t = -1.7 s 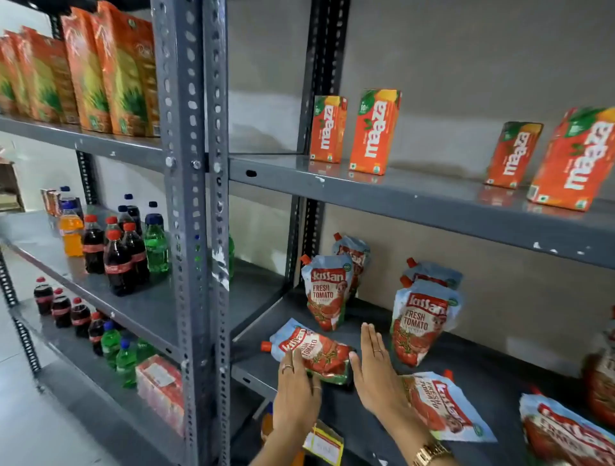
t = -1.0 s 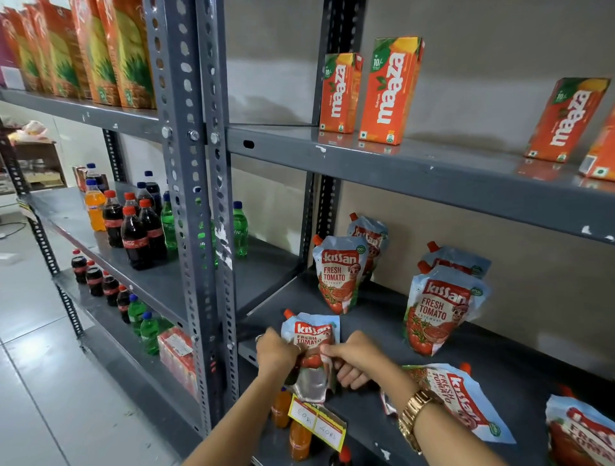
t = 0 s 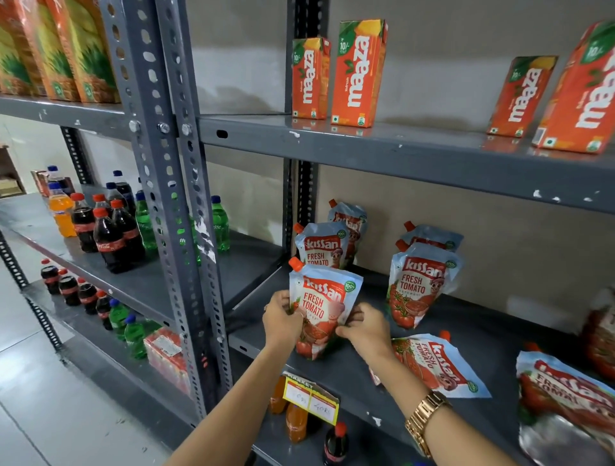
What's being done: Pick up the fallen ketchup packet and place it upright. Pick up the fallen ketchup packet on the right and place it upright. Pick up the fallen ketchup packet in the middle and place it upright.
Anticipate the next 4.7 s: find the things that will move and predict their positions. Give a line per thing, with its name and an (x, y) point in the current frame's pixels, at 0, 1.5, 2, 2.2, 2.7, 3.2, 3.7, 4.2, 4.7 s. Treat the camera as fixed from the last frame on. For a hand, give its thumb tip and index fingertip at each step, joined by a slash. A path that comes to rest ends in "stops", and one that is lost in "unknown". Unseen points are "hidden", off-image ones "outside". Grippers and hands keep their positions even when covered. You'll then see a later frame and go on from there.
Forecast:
small Kissan ketchup pouch: (432, 365) (441, 379) (438, 355) stops
large Kissan ketchup pouch: (567, 404) (567, 404) (567, 404) (567, 404) (567, 404) (554, 412) (552, 424) (587, 401) (604, 408)
left hand: (299, 309)/(292, 295) (410, 388)/(415, 375) (414, 358)/(404, 341) (442, 347)/(434, 342) (524, 375)/(515, 366) (561, 413)/(526, 407) (566, 436)/(543, 423) (565, 376)/(576, 367) (563, 345)/(569, 359)
right hand: (339, 331)/(345, 314) (445, 393)/(452, 386) (480, 374)/(479, 357) (536, 374)/(528, 354) outside (602, 430)/(595, 439) (592, 446)/(578, 432) outside outside

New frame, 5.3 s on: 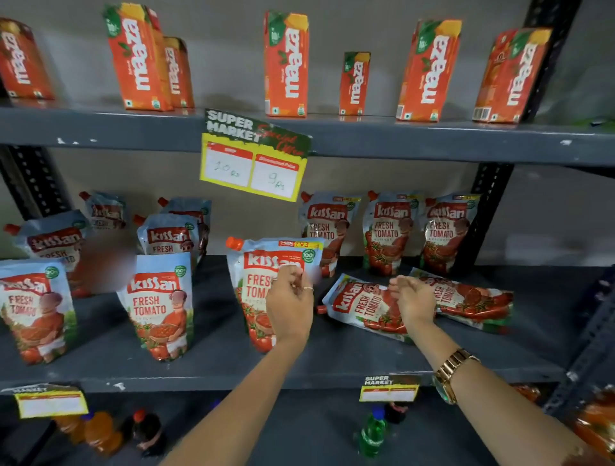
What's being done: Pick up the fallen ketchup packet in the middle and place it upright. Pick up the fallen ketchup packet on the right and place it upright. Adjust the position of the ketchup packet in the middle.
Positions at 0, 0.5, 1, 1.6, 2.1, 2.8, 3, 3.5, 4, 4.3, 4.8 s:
large Kissan ketchup pouch: (370, 306) (383, 308) (390, 319) (393, 289) (416, 285) stops
large Kissan ketchup pouch: (464, 300) (464, 300) (464, 300) (464, 300) (464, 300) (455, 299) (467, 308) (463, 321) (507, 284) (507, 285) (500, 286)
left hand: (305, 273)/(304, 278) (369, 309)/(353, 311) (368, 314)/(350, 326) (363, 294)/(361, 287) (389, 274)/(374, 266) (447, 283)/(445, 281) (449, 295)/(443, 292) (462, 320)/(445, 317) (492, 290)/(484, 279) (494, 289)/(482, 287) (484, 292)/(471, 290)
right hand: (398, 277)/(386, 283) (409, 293)/(409, 297) (408, 309)/(417, 313) (404, 291)/(407, 285) (450, 262)/(448, 271) (485, 287)/(480, 286) (484, 293)/(487, 288) (488, 312)/(483, 311) (543, 295)/(535, 283) (534, 296)/(526, 294) (519, 298)/(506, 301)

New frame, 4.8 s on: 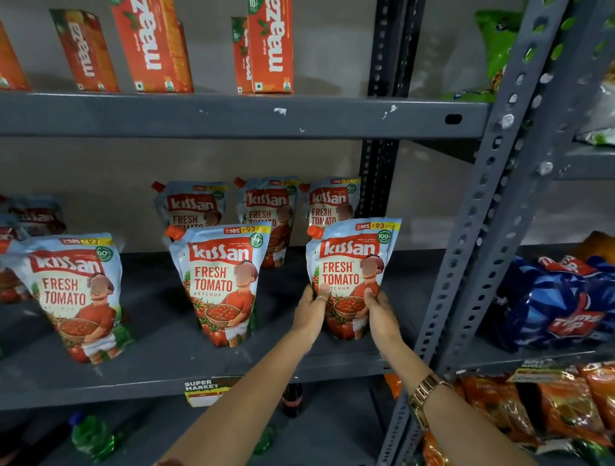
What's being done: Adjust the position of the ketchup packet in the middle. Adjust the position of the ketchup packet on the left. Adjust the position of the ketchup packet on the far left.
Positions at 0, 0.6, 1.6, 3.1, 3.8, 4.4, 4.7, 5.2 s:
large Kissan ketchup pouch: (73, 296) (73, 296) (73, 296) (96, 294) (149, 291) (164, 293) stops
large Kissan ketchup pouch: (221, 283) (221, 283) (242, 287) (272, 290) stops
left hand: (326, 284)/(325, 282) (248, 281)/(250, 289) (229, 299)/(230, 294) (82, 321)/(89, 308) (119, 322)/(122, 315) outside outside outside
right hand: (365, 288)/(360, 291) (319, 297)/(323, 289) (250, 308)/(259, 294) (112, 317)/(131, 311) (164, 313)/(184, 301) (41, 352)/(63, 337) outside/(11, 335) outside

